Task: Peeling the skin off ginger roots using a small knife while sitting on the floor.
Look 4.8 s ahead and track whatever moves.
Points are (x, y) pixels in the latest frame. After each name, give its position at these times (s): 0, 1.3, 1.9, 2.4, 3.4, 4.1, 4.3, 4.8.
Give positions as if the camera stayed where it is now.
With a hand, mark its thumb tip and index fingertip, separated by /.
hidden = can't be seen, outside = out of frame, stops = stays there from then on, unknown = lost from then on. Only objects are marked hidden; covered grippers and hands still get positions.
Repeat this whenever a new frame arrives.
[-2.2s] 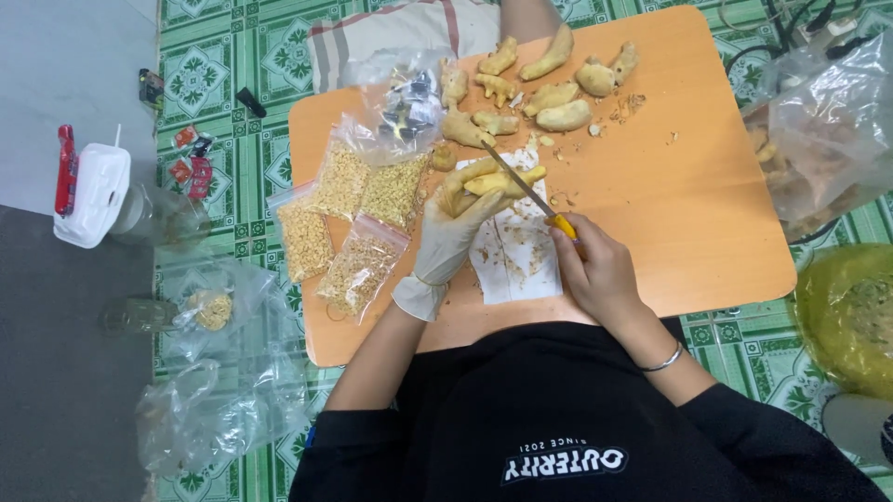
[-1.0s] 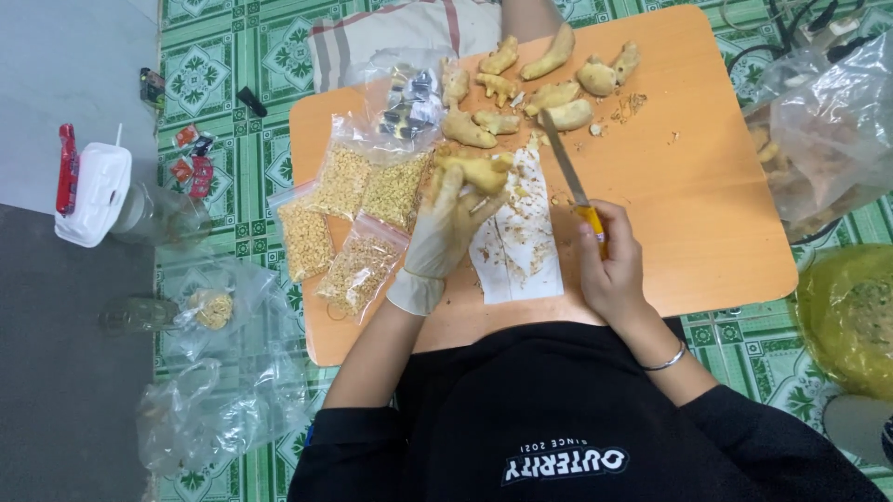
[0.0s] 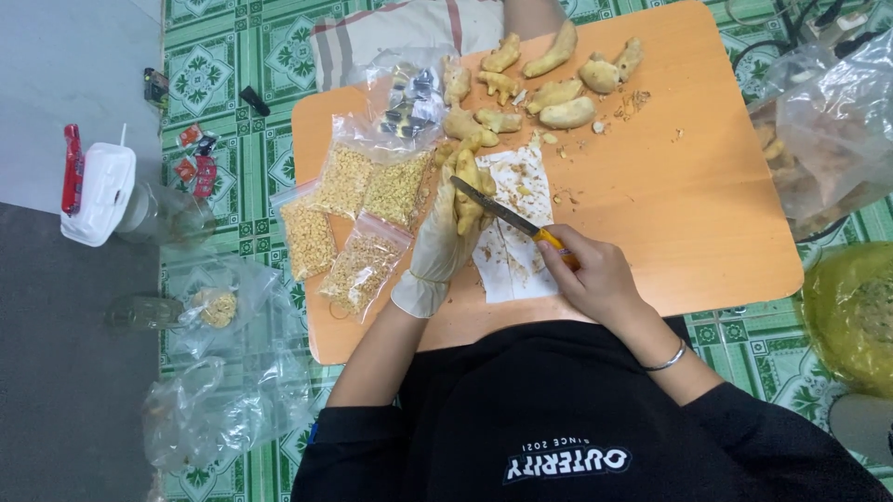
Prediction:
knobby ginger root: (469, 187) (501, 226) (492, 211) (491, 209) (501, 200) (500, 194) stops
knife with yellow handle: (519, 223) (605, 189) (584, 221) (580, 218) (582, 220) (582, 216) stops
left hand: (440, 174)/(471, 166) (500, 209)/(512, 192) (520, 222)/(516, 189) (521, 218)/(516, 193) (530, 218)/(517, 177) (527, 208)/(512, 166) (525, 204)/(511, 166) (524, 203)/(503, 166)
right hand: (544, 246)/(539, 236) (624, 219)/(626, 199) (608, 232)/(620, 222) (606, 232)/(616, 220) (606, 233)/(612, 225) (604, 231)/(612, 222) stops

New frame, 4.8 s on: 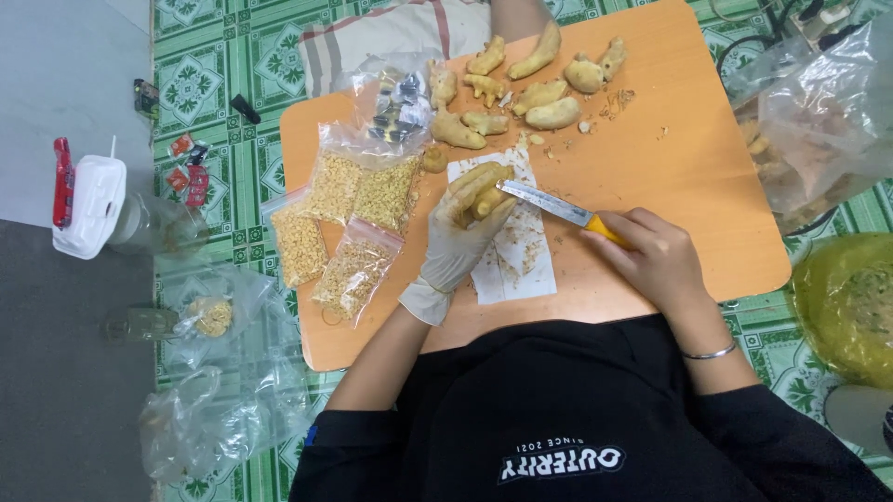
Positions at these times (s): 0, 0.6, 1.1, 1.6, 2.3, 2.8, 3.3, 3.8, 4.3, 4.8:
knobby ginger root: (488, 194) (486, 186) (471, 178) (483, 198) (497, 195) (498, 196) (494, 198) (489, 194) (477, 191) (478, 203)
knife with yellow handle: (571, 213) (581, 205) (579, 210) (585, 204) (578, 221) (575, 220) (573, 220) (590, 205) (581, 210) (621, 189)
left hand: (515, 206)/(493, 170) (449, 167)/(490, 153) (465, 184)/(472, 146) (480, 196)/(486, 162) (494, 205)/(490, 157) (502, 216)/(500, 162) (499, 216)/(495, 171) (498, 204)/(493, 168) (487, 189)/(481, 175) (473, 201)/(483, 173)
right hand: (591, 232)/(600, 218) (599, 227)/(607, 215) (598, 230)/(604, 217) (603, 226)/(606, 214) (601, 236)/(606, 224) (597, 237)/(603, 224) (596, 237)/(603, 226) (606, 225)/(616, 212) (609, 219)/(613, 229) (641, 219)/(647, 208)

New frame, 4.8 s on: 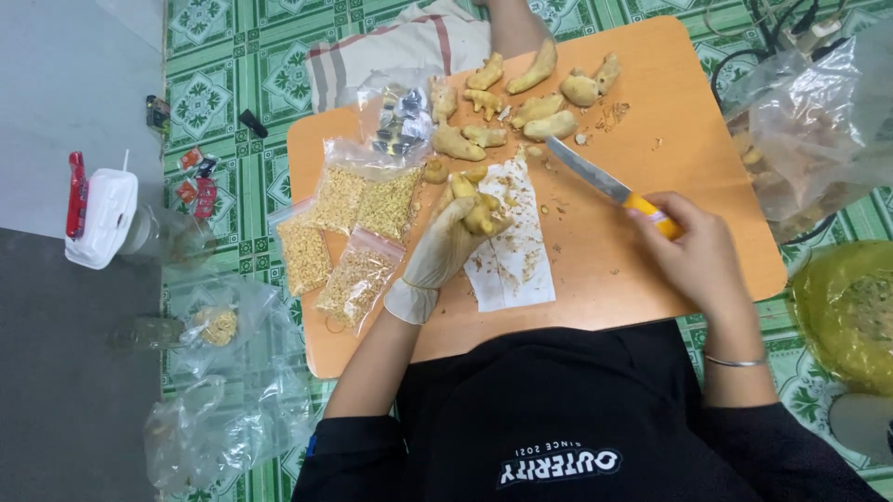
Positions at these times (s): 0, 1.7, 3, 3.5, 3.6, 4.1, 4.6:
knife with yellow handle: (615, 190) (581, 222) (585, 220) (582, 220) (585, 214) (632, 166) (639, 162)
right hand: (635, 219)/(642, 208) (436, 486)/(444, 488) (620, 252)/(626, 225) (620, 251)/(623, 223) (625, 245)/(627, 219) (653, 218)/(641, 197) (641, 207)/(638, 201)

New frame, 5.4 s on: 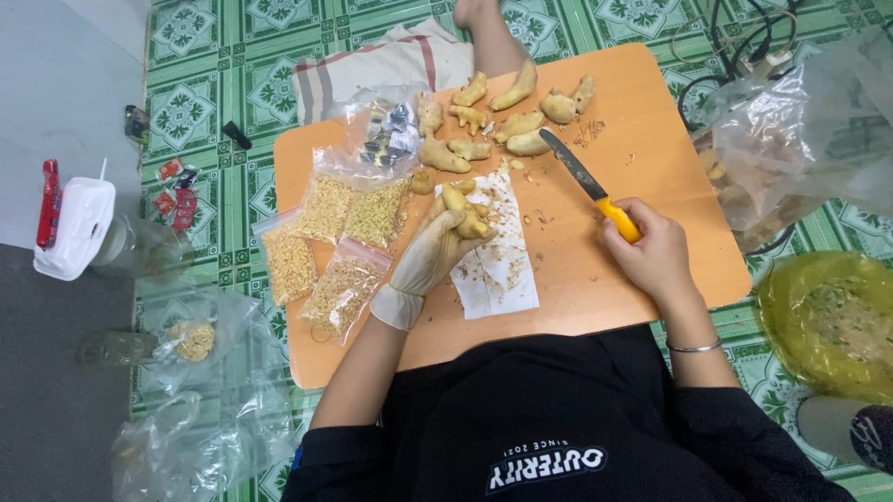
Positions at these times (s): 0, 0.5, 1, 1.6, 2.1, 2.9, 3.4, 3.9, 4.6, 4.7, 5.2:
knife with yellow handle: (593, 188) (591, 191) (590, 190) (590, 191) (577, 197) (598, 187) (567, 201) stops
right hand: (609, 223)/(608, 213) (608, 224)/(607, 214) (607, 226)/(606, 213) (606, 225)/(605, 215) (608, 224)/(604, 206) (612, 221)/(605, 203) (592, 234)/(581, 215) stops

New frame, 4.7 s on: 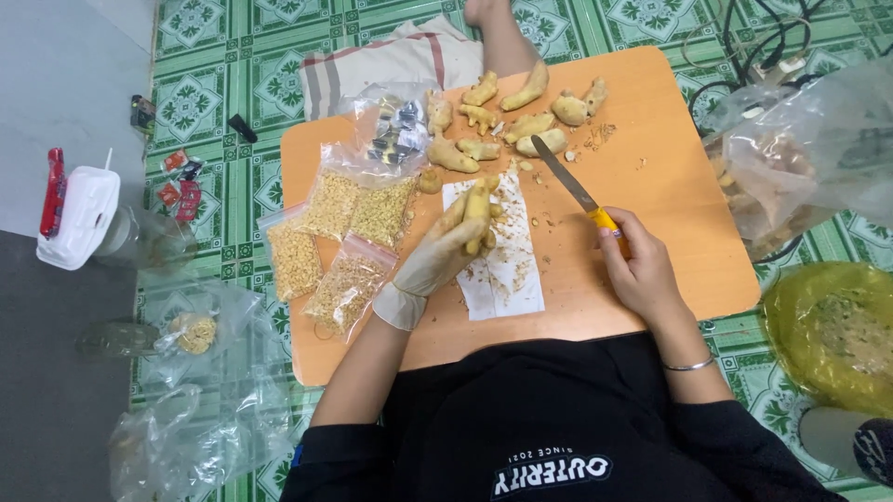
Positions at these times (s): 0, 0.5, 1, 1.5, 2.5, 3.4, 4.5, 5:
knife with yellow handle: (582, 197) (581, 199) (578, 201) (573, 205) (567, 212) stops
left hand: (481, 219)/(485, 181) (468, 210)/(475, 180) (467, 208)/(478, 177) (460, 205)/(482, 182) (481, 221)/(481, 178) stops
right hand: (603, 231)/(594, 212) (601, 231)/(591, 214) (601, 232)/(589, 215) (598, 233)/(587, 219) (595, 238)/(584, 223) stops

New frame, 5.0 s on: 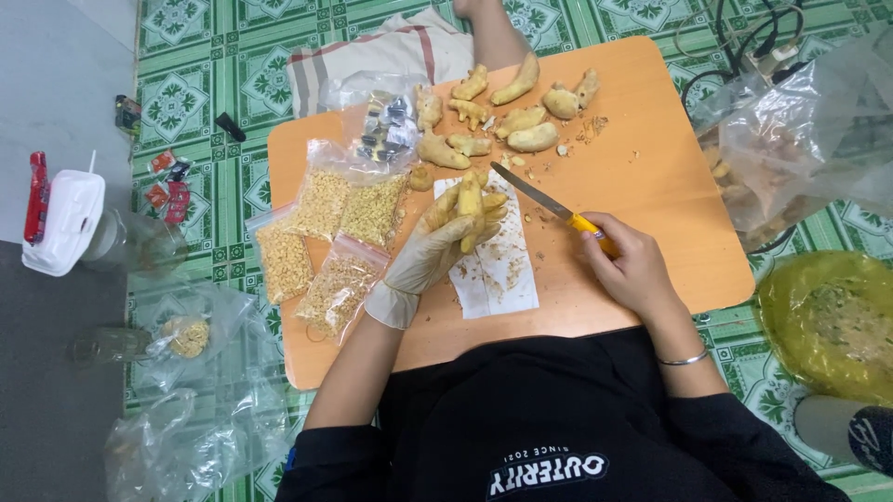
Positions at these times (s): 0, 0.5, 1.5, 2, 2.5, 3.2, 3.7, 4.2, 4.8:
knife with yellow handle: (557, 209) (556, 221) (549, 242) stops
left hand: (468, 218)/(472, 175) (477, 224)/(476, 178) (486, 230)/(482, 179) stops
right hand: (588, 235)/(577, 223) (589, 243)/(578, 227) (587, 254)/(573, 246) (584, 253)/(572, 245) stops

